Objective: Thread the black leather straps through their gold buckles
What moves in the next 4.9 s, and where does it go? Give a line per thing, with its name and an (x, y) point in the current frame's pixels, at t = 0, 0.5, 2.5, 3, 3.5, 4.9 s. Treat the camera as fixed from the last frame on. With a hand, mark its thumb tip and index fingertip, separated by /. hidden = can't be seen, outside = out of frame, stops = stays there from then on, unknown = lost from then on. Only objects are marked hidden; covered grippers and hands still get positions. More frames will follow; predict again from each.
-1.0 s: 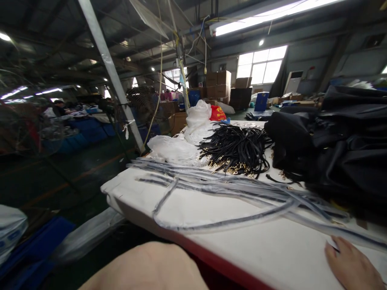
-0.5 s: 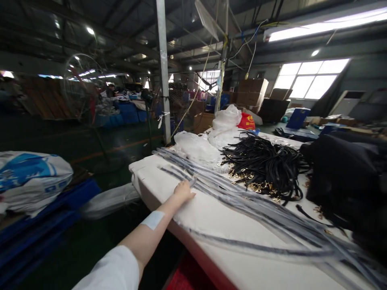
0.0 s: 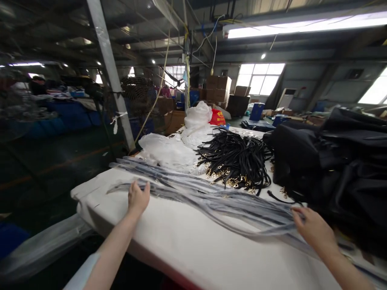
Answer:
plastic-wrapped black strap: (227, 226) (219, 228) stops
long black leather strap: hidden (252, 186) (258, 276) (232, 261) (231, 259) (238, 246)
right hand: (296, 215)/(293, 211) (248, 183)/(252, 185) (259, 267)/(250, 258) (231, 254)/(230, 260) (232, 254)/(231, 257) (231, 248)/(230, 249)

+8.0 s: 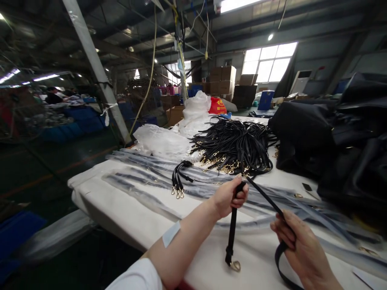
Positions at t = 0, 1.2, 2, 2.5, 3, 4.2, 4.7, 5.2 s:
long black leather strap: (287, 234) (277, 254) (287, 245) (288, 246) (324, 268) (289, 258) (285, 258) (287, 256)
short black strap with gold buckle: (233, 224) (229, 250) (230, 247) (230, 246) (232, 250) (244, 235) (256, 223) (256, 219)
left hand: (242, 176)/(245, 191) (271, 225)/(262, 232) (255, 211)/(254, 220) (256, 210)/(252, 219) (256, 211)/(251, 218) (277, 232)/(271, 221) (276, 229)/(271, 220) (275, 227)/(268, 217)
right hand: (281, 211)/(277, 217) (268, 217)/(261, 210) (285, 212)/(275, 209) (280, 213)/(278, 209) (272, 218)/(269, 212) (273, 216)/(270, 227) (272, 215)/(263, 219) (273, 214)/(273, 222)

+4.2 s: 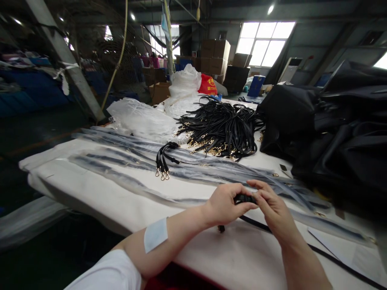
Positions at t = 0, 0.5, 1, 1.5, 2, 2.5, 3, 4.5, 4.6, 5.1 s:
long black leather strap: (266, 228) (258, 226) (264, 223) (260, 225) (257, 222) (260, 223) (253, 194) (222, 208) (221, 206) (235, 207)
short black strap with gold buckle: (227, 211) (238, 200) (238, 197) (238, 198) (242, 200) (250, 206) (235, 189) (131, 150) stops
left hand: (258, 207)/(253, 198) (257, 204)/(253, 197) (257, 203)/(251, 195) (256, 203)/(250, 195) (255, 199)/(238, 203) (248, 199)/(247, 211) (223, 165)/(220, 169) (151, 147)/(149, 141) (164, 155)/(165, 149) (188, 174)/(190, 171)
right hand: (255, 193)/(251, 203) (254, 193)/(246, 197) (255, 192)/(255, 199) (254, 198)/(253, 195) (245, 201)/(242, 196) (243, 202)/(243, 203) (250, 197)/(252, 195) (245, 204)/(246, 199) (245, 203)/(245, 199) (243, 200)/(244, 198)

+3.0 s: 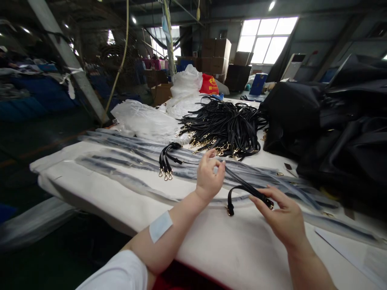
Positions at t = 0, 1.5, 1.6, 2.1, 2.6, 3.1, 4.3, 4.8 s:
long black leather strap: (257, 193) (232, 200) (232, 198) (238, 200) (240, 203) (233, 200) (235, 205) (235, 205)
short black strap with gold buckle: (239, 188) (135, 151) stops
short black strap with gold buckle: hidden hidden hidden (184, 159) (201, 195) (204, 198) (218, 194) (215, 195)
left hand: (226, 165)/(223, 169) (154, 148)/(152, 142) (167, 155)/(168, 149) (191, 174)/(193, 171) (186, 158)/(189, 155) (198, 168)/(192, 171) (224, 207)/(210, 217) (213, 168)/(219, 171)
right hand: (254, 197)/(256, 194) (249, 204)/(250, 199) (249, 203)/(249, 199) (247, 199)/(248, 198) (245, 200)/(245, 199) (236, 200)/(236, 202) (226, 202)/(226, 204) (225, 209)/(221, 224)

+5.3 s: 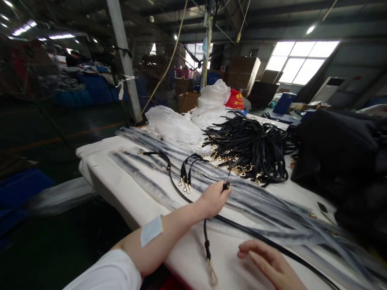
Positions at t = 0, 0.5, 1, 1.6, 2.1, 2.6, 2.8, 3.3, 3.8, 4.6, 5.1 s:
short black strap with gold buckle: (206, 227) (203, 228) (209, 220) (206, 181) (231, 210) (227, 207) (222, 199) (224, 188) (221, 196) (225, 201) (218, 213)
long black leather strap: hidden (257, 171) (246, 186) (280, 234) (305, 262) (278, 235) (280, 243) (250, 224) (247, 221) (253, 222) (253, 224)
left hand: (230, 190)/(230, 194) (231, 193)/(229, 198) (238, 192)/(236, 201) (205, 159)/(212, 159) (243, 195)/(245, 199) (235, 186)/(237, 187) (223, 175)/(225, 174) (233, 184)/(237, 188) (228, 178)/(228, 199) (235, 188)/(236, 198) (239, 194)/(234, 205)
right hand: (250, 252)/(239, 253) (254, 174)/(255, 173) (242, 195)/(242, 201) outside outside (289, 234)/(288, 247) (308, 237)/(313, 238) (244, 216)/(240, 222) (251, 221)/(248, 232) (257, 220)/(249, 224) (255, 222)/(248, 226)

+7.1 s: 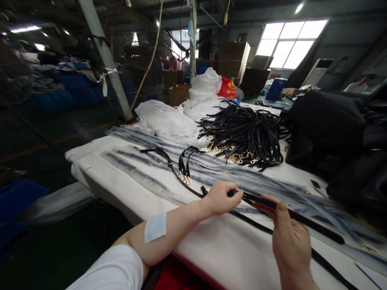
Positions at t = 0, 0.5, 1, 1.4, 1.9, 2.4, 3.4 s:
short black strap with gold buckle: (230, 194) (230, 194) (231, 196) (235, 197) (239, 202) (239, 206) (237, 203)
long black leather strap: (281, 209) (283, 213) (281, 217) (283, 221) (288, 219) (276, 218) (273, 215)
left hand: (242, 194)/(240, 201) (242, 193)/(237, 200) (242, 195)/(236, 201) (243, 194)/(242, 200) (249, 208)/(255, 196) (255, 215)/(254, 201) (253, 214)/(250, 203)
right hand: (278, 203)/(264, 196) (270, 204)/(261, 198) (265, 207)/(256, 199) (265, 207)/(254, 200) (280, 212)/(272, 197) (289, 215)/(275, 198) (281, 205)/(280, 217)

